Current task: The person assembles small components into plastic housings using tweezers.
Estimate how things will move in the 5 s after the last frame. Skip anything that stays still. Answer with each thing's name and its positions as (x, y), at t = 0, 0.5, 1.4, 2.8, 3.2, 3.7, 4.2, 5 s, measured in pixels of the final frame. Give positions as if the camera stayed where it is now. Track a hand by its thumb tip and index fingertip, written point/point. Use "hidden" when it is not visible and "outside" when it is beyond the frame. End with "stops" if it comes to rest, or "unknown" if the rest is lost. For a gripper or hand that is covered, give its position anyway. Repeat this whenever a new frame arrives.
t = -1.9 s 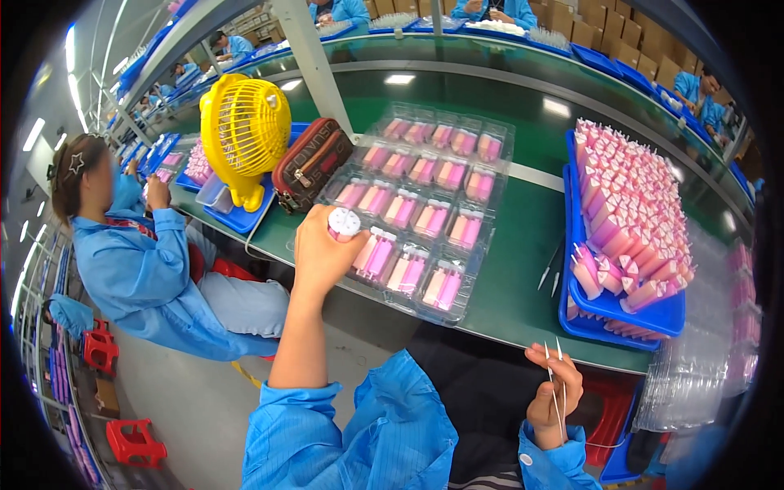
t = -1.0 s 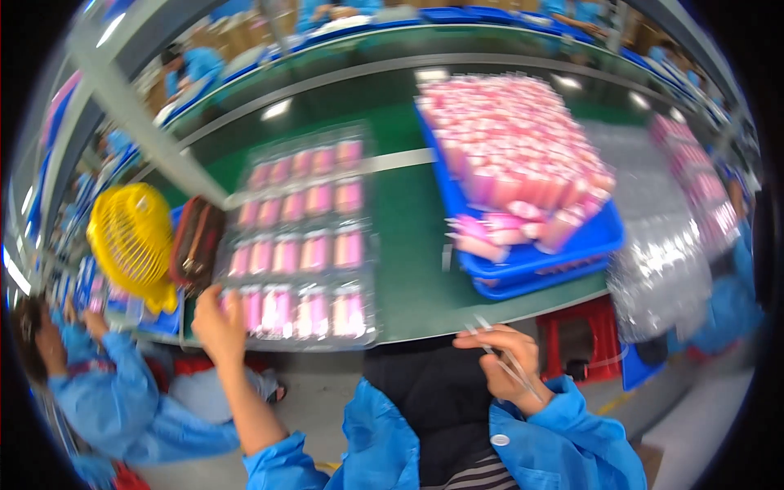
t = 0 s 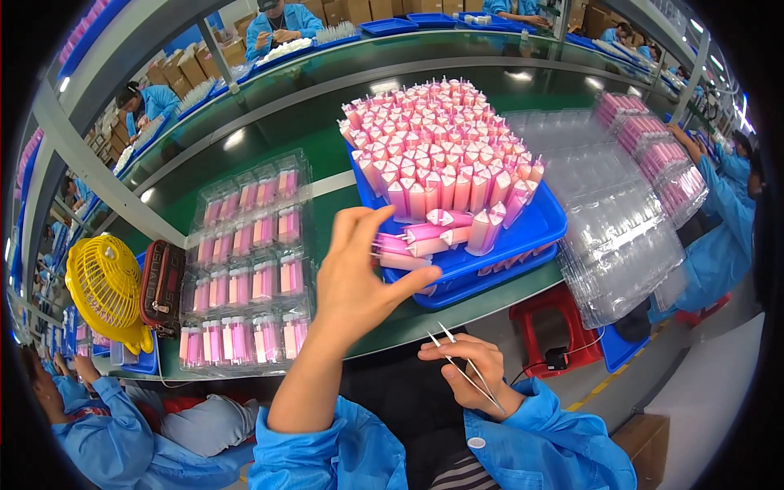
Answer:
metal tweezers with white tips: (468, 367) (484, 335) (430, 342) (486, 323) (443, 363) (434, 361) stops
pink tube cluster with white cap: (399, 254) (366, 310) (391, 330) (398, 372) (403, 377) (403, 379) (405, 379) (411, 383)
left hand: (420, 271)/(385, 218) (374, 333)/(361, 287) (411, 345)/(380, 310) (420, 368)/(405, 360) (429, 392)/(416, 378) (428, 397)/(414, 383) (428, 398)/(415, 382) (427, 406)/(429, 383)
right hand: (437, 365)/(438, 349) (438, 361)/(463, 332) (407, 343)/(415, 318) (477, 321)/(460, 304) (412, 390)/(402, 372) (399, 390)/(396, 378) (401, 386)/(398, 378) (402, 387)/(404, 372)

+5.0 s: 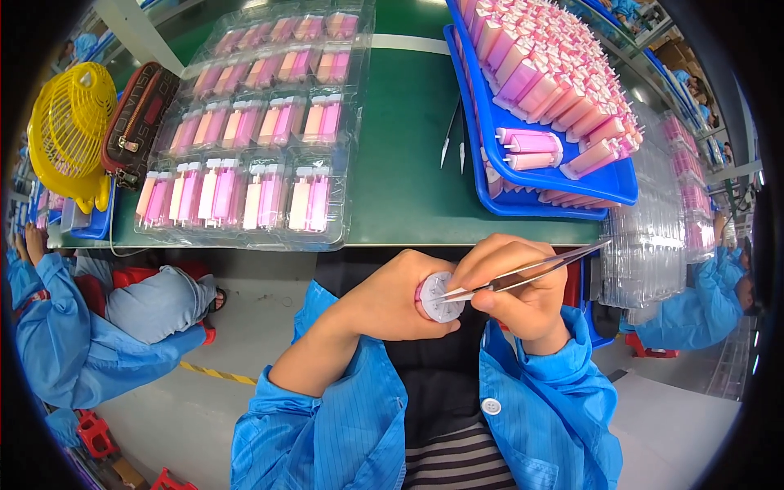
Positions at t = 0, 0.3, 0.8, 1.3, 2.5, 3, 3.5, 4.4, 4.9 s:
pink tube cluster with white cap: (439, 296) (439, 300) (441, 301) (442, 304) (439, 282) (442, 281) (443, 281) (443, 288) (441, 282)
left hand: (452, 330)/(462, 303) (453, 334)/(463, 306) (456, 334)/(458, 311) (456, 336)/(460, 313) (458, 282)/(446, 271) (458, 282)/(447, 270) (454, 282)/(446, 271) (457, 287)/(448, 274) (449, 276)/(445, 265)

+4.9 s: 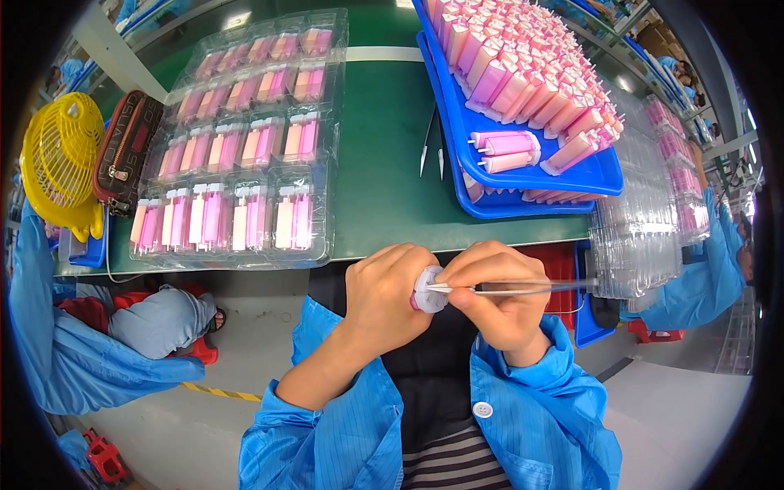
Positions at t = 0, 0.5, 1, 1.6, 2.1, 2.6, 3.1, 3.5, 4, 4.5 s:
metal tweezers with white tips: (512, 287) (518, 269) (516, 266) (521, 276) (521, 279) (520, 282) (513, 284) (507, 274) (504, 276) (500, 276)
pink tube cluster with white cap: (429, 289) (431, 291) (429, 288) (427, 293) (426, 294) (427, 295) (411, 287) stops
left hand: (437, 282)/(431, 272) (442, 273)/(429, 271) (440, 271)/(427, 268) (441, 281)/(432, 274) (439, 281)/(430, 275) (440, 279)/(430, 273) (427, 248)/(415, 250) (416, 243)/(407, 251) (408, 243)/(402, 252) (408, 242)/(402, 250)
right hand: (448, 292)/(451, 281) (469, 279)/(468, 268) (469, 276)/(465, 267) (463, 281)/(470, 268) unknown

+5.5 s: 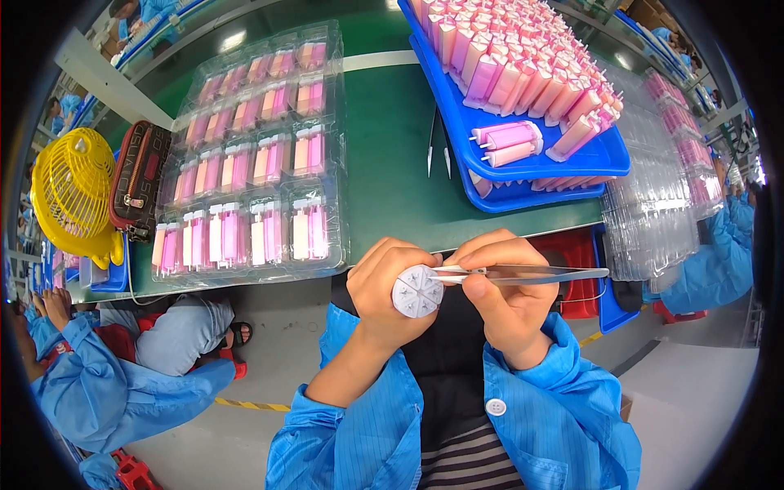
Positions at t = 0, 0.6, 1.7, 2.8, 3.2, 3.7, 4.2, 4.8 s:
metal tweezers with white tips: (519, 274) (520, 277) (520, 259) (523, 258) (521, 260) (521, 277) stops
left hand: (446, 268)/(431, 259) (439, 262)/(427, 257) (436, 267)/(426, 263) (431, 261)/(423, 259) (437, 263)/(424, 261) (424, 240)/(411, 248) (419, 242)/(408, 250) (418, 241)/(409, 250)

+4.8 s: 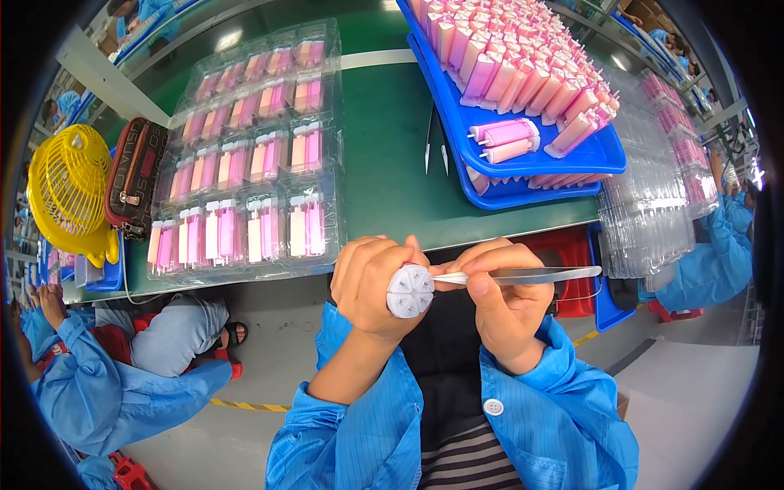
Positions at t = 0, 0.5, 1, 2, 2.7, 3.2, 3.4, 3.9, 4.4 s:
metal tweezers with white tips: (517, 276) (521, 288) (525, 292) (523, 274) (517, 284) (524, 258) (525, 255) stops
pink tube cluster with white cap: (410, 290) (414, 289) (418, 292) (414, 282) (415, 273) (424, 270) (426, 270) (429, 272) (431, 274)
left hand: (415, 237)/(407, 245) (415, 240)/(408, 247) (425, 240)/(415, 250) (423, 238)/(413, 246) (431, 249)/(418, 248) (447, 267)/(433, 259) stops
right hand: (469, 280)/(467, 266) (451, 283)/(459, 272) (463, 290)/(469, 276) (455, 285)/(459, 274) (448, 285)/(453, 271) (462, 291)/(460, 280) (461, 288)/(460, 277) stops

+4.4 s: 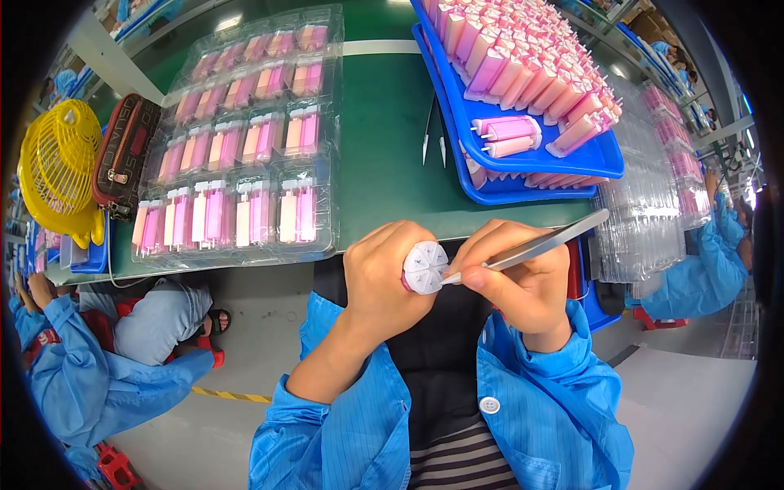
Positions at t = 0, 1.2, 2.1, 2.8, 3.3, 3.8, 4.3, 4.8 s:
metal tweezers with white tips: (526, 249) (523, 252) (489, 319) (498, 278) (478, 250) (466, 237) (469, 240) (451, 246)
pink tube cluster with white cap: (424, 267) (426, 266) (416, 267) (422, 267) (197, 158) (186, 121) (152, 146) (160, 163)
left hand: (439, 261)/(427, 253) (438, 260)/(429, 252) (453, 274)/(432, 253) (451, 268)/(440, 253) (247, 157)/(224, 149) (218, 123)/(176, 121) (173, 145)/(148, 140) (158, 166)/(153, 151)
right hand: (457, 278)/(460, 270) (460, 278)/(460, 273) (437, 321)/(443, 311) (452, 300)/(445, 257) (453, 259)/(448, 219) (441, 238)/(438, 207) (446, 237)/(441, 207) (416, 240)/(422, 211)

